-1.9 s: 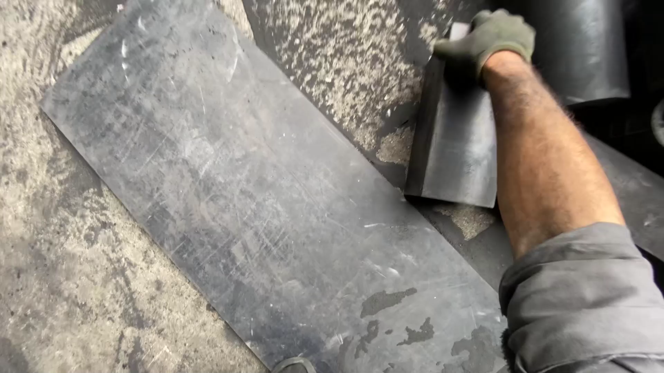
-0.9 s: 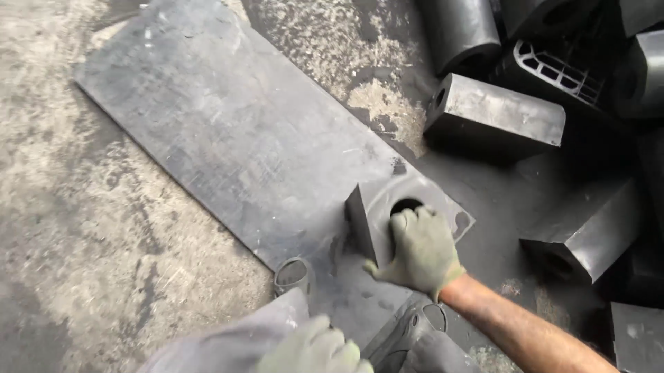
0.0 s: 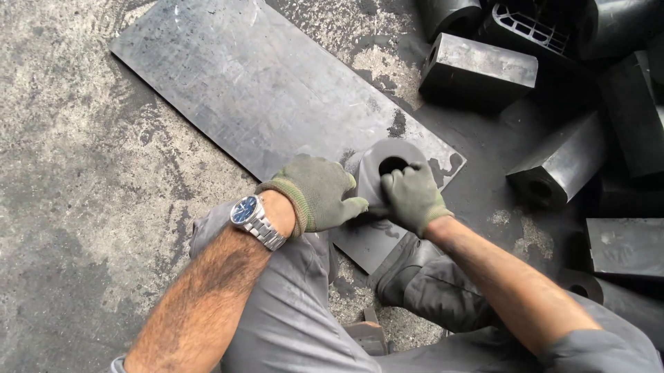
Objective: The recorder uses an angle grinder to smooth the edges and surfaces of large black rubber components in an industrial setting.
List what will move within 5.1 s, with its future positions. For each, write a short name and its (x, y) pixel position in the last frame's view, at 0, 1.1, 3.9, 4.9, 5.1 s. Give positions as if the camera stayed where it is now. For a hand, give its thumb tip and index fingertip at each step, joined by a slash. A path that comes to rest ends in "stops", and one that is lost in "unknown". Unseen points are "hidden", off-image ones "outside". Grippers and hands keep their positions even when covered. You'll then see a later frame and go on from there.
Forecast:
teal angle grinder with green disc: hidden hidden (577, 293) (448, 269) (420, 268)
left hand: (361, 207)/(339, 198) (357, 186)/(350, 183) outside/(496, 361) (396, 343)/(396, 320) (384, 294)/(359, 276)
right hand: (370, 213)/(391, 187) (392, 185)/(397, 165) (594, 341)/(547, 284) (440, 278)/(427, 270) (418, 275)/(410, 265)

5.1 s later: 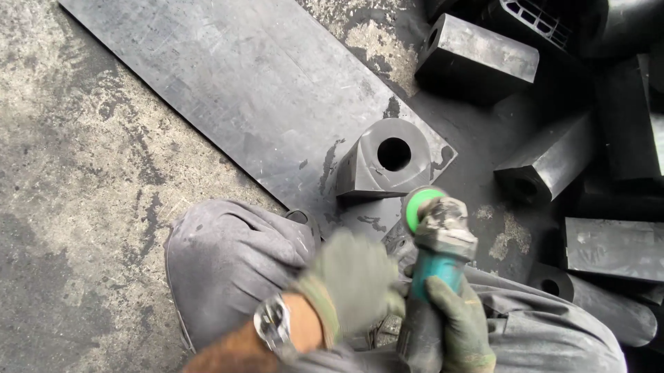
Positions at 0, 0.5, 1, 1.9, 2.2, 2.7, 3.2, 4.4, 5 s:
black rubber block with a round bore: (386, 162) (394, 159) (392, 168) (394, 171) (395, 172) (396, 170) (393, 171) (386, 170) (388, 177)
teal angle grinder with green disc: (436, 271) (396, 260) (394, 262) (403, 261) (400, 263) (411, 261) (434, 254) (429, 265) (386, 261)
left hand: (405, 308)/(374, 284) (378, 137)/(359, 130) (364, 135)/(362, 139) (366, 137)/(363, 140) (366, 137)/(364, 141) (368, 138)/(364, 141) (366, 139)/(362, 142) stops
right hand: (435, 281)/(422, 267) (395, 269)/(384, 259) (391, 279)/(387, 263) (397, 274)/(390, 261) (396, 276)/(391, 261) (406, 278)/(398, 264) (429, 267)/(418, 258) (434, 272)/(415, 264) (386, 261)/(374, 267)

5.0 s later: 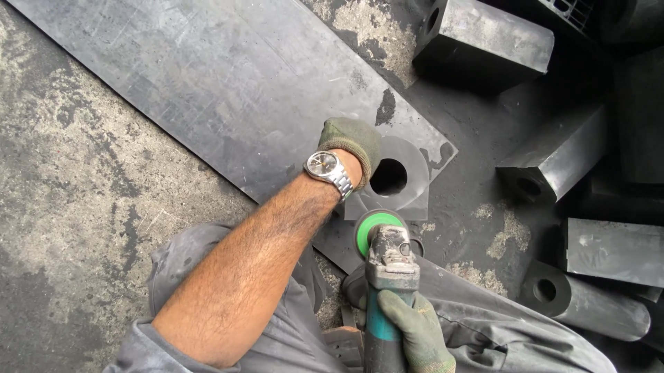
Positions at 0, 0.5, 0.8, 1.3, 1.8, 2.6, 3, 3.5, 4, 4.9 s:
black rubber block with a round bore: (387, 180) (392, 178) (392, 180) (386, 179) (392, 177) (384, 199) (387, 200) (389, 198) stops
teal angle grinder with green disc: (388, 290) (406, 287) (425, 285) (423, 285) (433, 296) (396, 309) (386, 305) (385, 302) (396, 306) (390, 301)
left hand: (364, 152)/(360, 151) (369, 167)/(359, 164) (367, 168)/(358, 166) (365, 163)/(358, 162) (372, 165)/(354, 145) (380, 169)/(380, 161) (379, 173)/(378, 161) (380, 173)/(378, 161) (378, 167)/(376, 157) (382, 166)/(380, 156)
right hand: (389, 293)/(375, 294) (414, 288)/(397, 281) (432, 284)/(410, 277) (433, 280)/(408, 280) (446, 297)/(417, 290) (398, 329)/(380, 317) (384, 328)/(373, 318) (387, 324)/(377, 306) (395, 324)/(381, 315) (392, 321)/(381, 311)

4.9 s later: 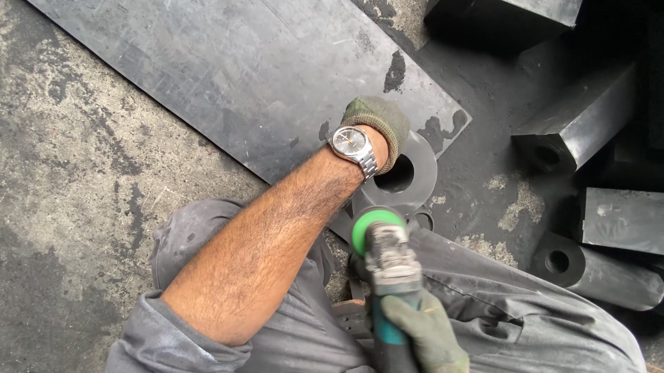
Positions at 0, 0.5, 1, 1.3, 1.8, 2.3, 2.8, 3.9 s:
black rubber block with a round bore: (395, 177) (393, 180) (393, 180) (395, 184) (393, 183) (393, 180) (407, 169) (393, 181)
teal angle grinder with green disc: (392, 284) (402, 278) (396, 276) (403, 277) (399, 273) (396, 265) (402, 245) (407, 277)
left hand: (385, 146)/(383, 136) (383, 147)/(380, 138) (379, 147)/(378, 137) (383, 142)/(380, 133) (385, 140)/(379, 133) (384, 132)/(382, 128) (375, 133)/(372, 128) (376, 138)/(375, 130)
right hand: (394, 303)/(383, 294) (405, 289)/(390, 281) (395, 292)/(383, 284) (402, 285)/(388, 278) (399, 281)/(383, 275) (394, 270)/(380, 269) (406, 237)/(395, 234) (411, 286)/(395, 279)

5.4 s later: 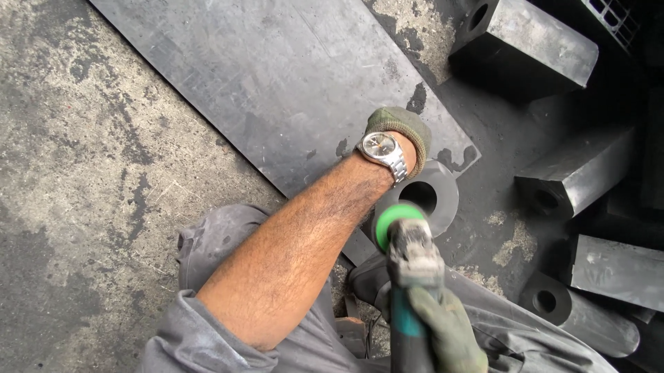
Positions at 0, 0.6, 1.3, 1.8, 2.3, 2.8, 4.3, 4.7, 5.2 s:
teal angle grinder with green disc: (413, 284) (417, 293) (441, 304) (439, 300) (431, 290) (423, 283) (425, 295) (430, 301) (420, 302)
right hand: (416, 294)/(399, 286) (422, 304)/(405, 295) (444, 313)/(422, 305) (439, 306)/(419, 296) (434, 296)/(415, 289) (426, 288)/(410, 281) (432, 308)/(413, 300) (432, 312)/(415, 298) (428, 314)/(409, 303)

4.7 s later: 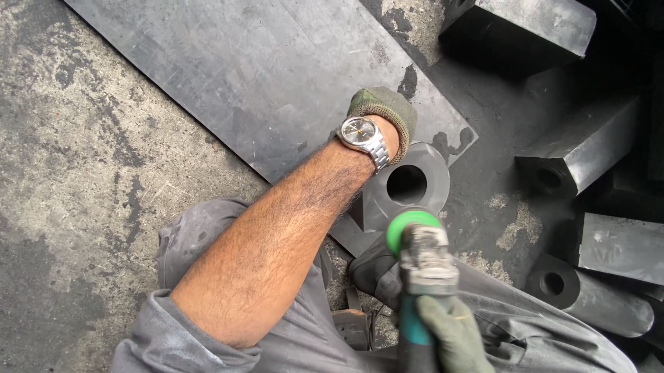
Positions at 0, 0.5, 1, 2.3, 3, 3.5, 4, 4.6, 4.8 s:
black rubber block with a round bore: (404, 186) (404, 186) (404, 187) (398, 186) (399, 179) (390, 188) stops
teal angle grinder with green disc: (423, 290) (414, 291) (414, 292) (434, 289) (445, 300) (397, 294) (400, 291) (405, 294) (439, 294)
left hand: (391, 137)/(389, 129) (394, 138)/(390, 129) (391, 136)/(389, 129) (387, 134)/(385, 128) (394, 166)/(404, 138) (396, 145)/(407, 133) (397, 147)/(399, 134) stops
right hand: (426, 301)/(409, 288) (421, 303)/(404, 293) (423, 305)/(408, 297) (442, 318)/(414, 294) (447, 320)/(429, 293) (389, 315)/(382, 293) (396, 307)/(389, 289) (407, 313)/(394, 287) (432, 308)/(416, 289)

